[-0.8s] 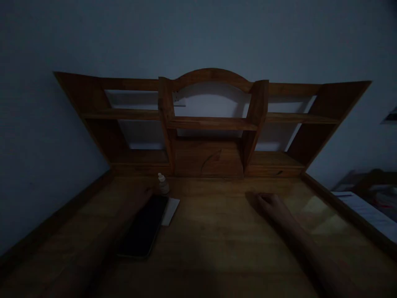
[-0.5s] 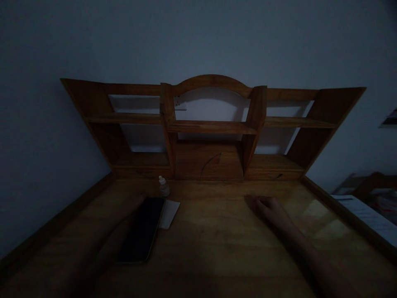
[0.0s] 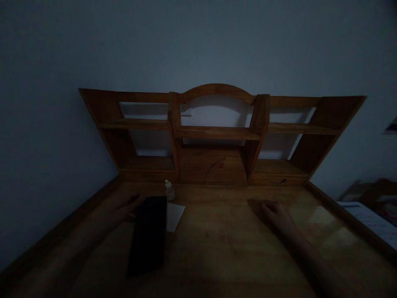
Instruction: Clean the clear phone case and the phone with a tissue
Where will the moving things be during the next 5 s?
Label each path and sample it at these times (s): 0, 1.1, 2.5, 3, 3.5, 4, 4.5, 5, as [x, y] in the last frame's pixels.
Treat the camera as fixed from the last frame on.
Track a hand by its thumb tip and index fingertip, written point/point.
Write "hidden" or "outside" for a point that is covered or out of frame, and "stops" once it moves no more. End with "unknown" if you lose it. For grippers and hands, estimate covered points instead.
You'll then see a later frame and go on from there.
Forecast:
black smartphone: [149, 234] [228, 216] [230, 223] [230, 234] [229, 236] [228, 231] [229, 227] [230, 228]
clear phone case: [149, 236] [228, 218] [230, 225] [229, 234] [229, 237] [228, 232] [229, 228] [230, 229]
left hand: [152, 195]/[153, 197] [214, 188]/[218, 196] [216, 189]/[223, 195] [222, 197]/[222, 202] [222, 197]/[221, 203] [221, 194]/[224, 203] [218, 195]/[223, 198] [217, 196]/[222, 198]
right hand: [261, 204]/[260, 213] [227, 214]/[222, 208] [229, 218]/[224, 210] [229, 228]/[222, 218] [228, 231]/[221, 220] [228, 228]/[222, 216] [228, 222]/[224, 218] [229, 221]/[225, 219]

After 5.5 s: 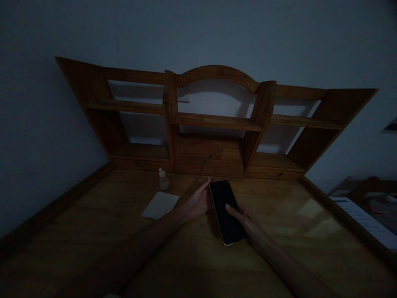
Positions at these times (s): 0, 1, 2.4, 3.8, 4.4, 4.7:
left hand: [211, 180]/[223, 186] [214, 185]/[219, 182] [212, 184]/[217, 182] stops
right hand: [227, 205]/[222, 204] [226, 206]/[222, 204] [226, 204]/[222, 206] [227, 207]/[232, 187] [226, 207]/[228, 198] [225, 208]/[224, 201]

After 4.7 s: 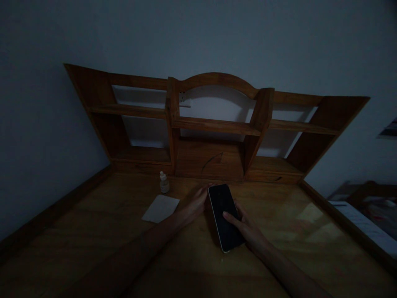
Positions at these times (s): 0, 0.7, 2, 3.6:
black smartphone: [226, 217] [228, 217] [230, 211] [240, 207]
clear phone case: [222, 223] [221, 224] [217, 227] [207, 229]
left hand: [212, 187]/[216, 187] [215, 191]/[217, 186] [222, 204]/[224, 202] [204, 203]/[206, 194]
right hand: [226, 212]/[225, 204] [228, 207]/[225, 205] [236, 203]/[231, 198] [239, 196]/[241, 197]

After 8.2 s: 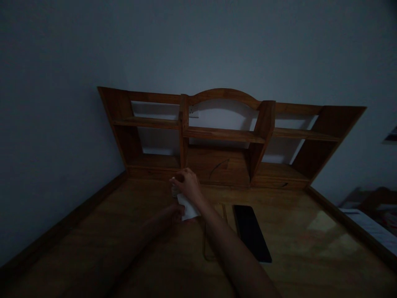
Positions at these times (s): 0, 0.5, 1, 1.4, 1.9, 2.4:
white tissue: hidden [188, 206] [187, 204] [189, 197] stops
white dropper cap: [173, 180] [173, 178] [174, 174] [187, 160] [187, 171] [189, 172]
right hand: [171, 179]/[175, 175] [172, 176]/[172, 176] [174, 171]/[172, 171] [187, 157]/[186, 157] [184, 167]/[184, 169] [187, 168]/[186, 169]

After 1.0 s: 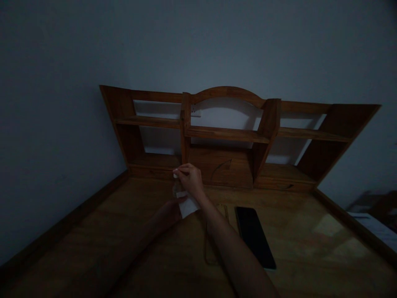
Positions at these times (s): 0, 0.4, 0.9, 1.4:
white dropper cap: [176, 174] [188, 160] [188, 172] [191, 172]
right hand: [175, 171]/[174, 171] [188, 157]/[187, 157] [186, 168]/[185, 170] [189, 168]/[188, 170]

